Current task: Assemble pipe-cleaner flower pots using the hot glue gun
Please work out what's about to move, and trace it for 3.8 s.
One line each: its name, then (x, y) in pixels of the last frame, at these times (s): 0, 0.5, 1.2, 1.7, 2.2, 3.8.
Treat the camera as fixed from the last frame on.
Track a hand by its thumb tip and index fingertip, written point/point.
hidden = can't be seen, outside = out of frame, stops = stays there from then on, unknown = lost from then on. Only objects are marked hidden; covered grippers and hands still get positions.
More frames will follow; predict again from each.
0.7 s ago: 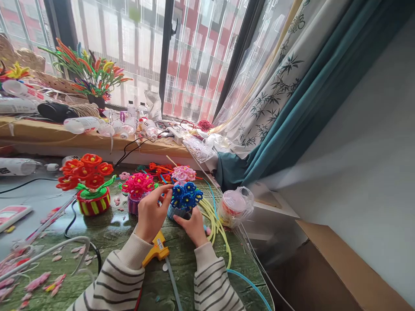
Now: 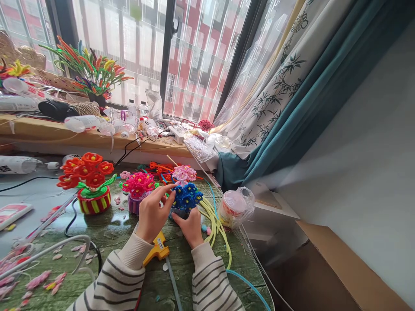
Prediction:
left hand: (175, 192)/(177, 187) (173, 195)/(174, 189) (175, 196)/(177, 194) (176, 196)/(177, 197) (162, 187)/(165, 194) unknown
right hand: (174, 213)/(182, 202) (186, 213)/(208, 192) (176, 196)/(180, 184) (176, 197)/(180, 185) (176, 196)/(181, 185) (171, 220)/(184, 201)

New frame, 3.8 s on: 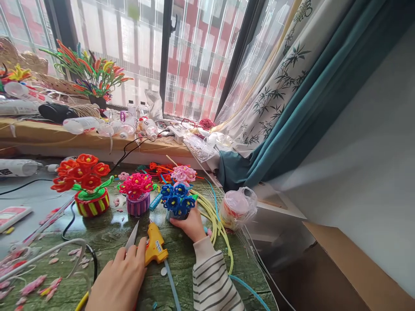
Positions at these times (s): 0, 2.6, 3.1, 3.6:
right hand: (170, 221)/(183, 202) (195, 199)/(197, 198) (191, 203)/(194, 202) (188, 207)/(191, 203)

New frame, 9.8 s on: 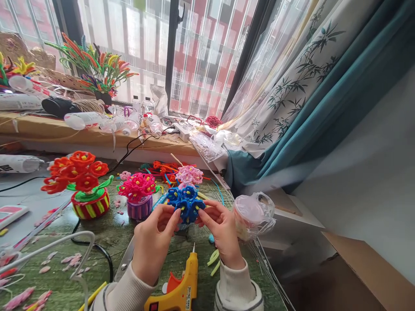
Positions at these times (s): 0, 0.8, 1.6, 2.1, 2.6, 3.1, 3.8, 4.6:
left hand: (183, 212)/(177, 217) (182, 218)/(179, 220) (176, 215)/(175, 223) (182, 218)/(180, 223) (181, 217)/(179, 223) (170, 214)/(171, 221) (165, 224)/(167, 219) (173, 224)/(171, 217)
right hand: (198, 210)/(201, 205) (206, 206)/(203, 203) (208, 205)/(204, 203) (206, 205)/(204, 206) (207, 205)/(203, 205) (209, 205)/(206, 199) (190, 230)/(209, 195) unknown

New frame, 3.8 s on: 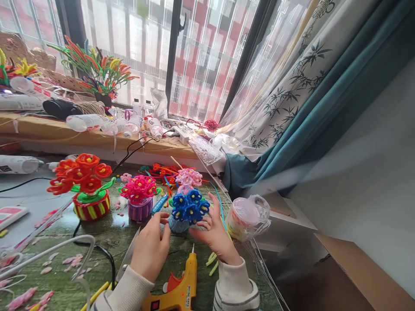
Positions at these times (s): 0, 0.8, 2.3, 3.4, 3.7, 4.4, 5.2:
blue pipe-cleaner flower pot: (187, 212) (185, 213) (184, 209) (182, 211) (183, 210) (180, 211) (176, 208)
left hand: (167, 225)/(168, 220) (174, 225)/(171, 218) (168, 221)/(161, 217) (165, 220)/(161, 220) (167, 220)/(162, 219) (164, 219)/(160, 220) (158, 216)/(156, 214)

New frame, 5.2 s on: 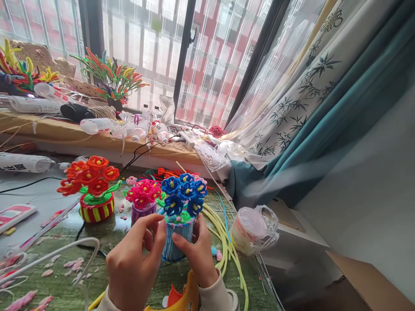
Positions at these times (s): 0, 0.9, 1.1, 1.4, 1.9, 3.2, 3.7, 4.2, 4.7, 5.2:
blue pipe-cleaner flower pot: (181, 214) (179, 215) (178, 216) (178, 216) (178, 215) (172, 220) (168, 223) (169, 223) (172, 219) (185, 213)
right hand: (171, 236)/(186, 216) (167, 239)/(184, 218) (167, 240)/(183, 219) (166, 241)/(182, 221) (168, 239)/(183, 222) (163, 246)/(174, 227) (163, 247)/(171, 228) (167, 243)/(172, 228) (167, 241)/(176, 223) (176, 233)/(189, 212)

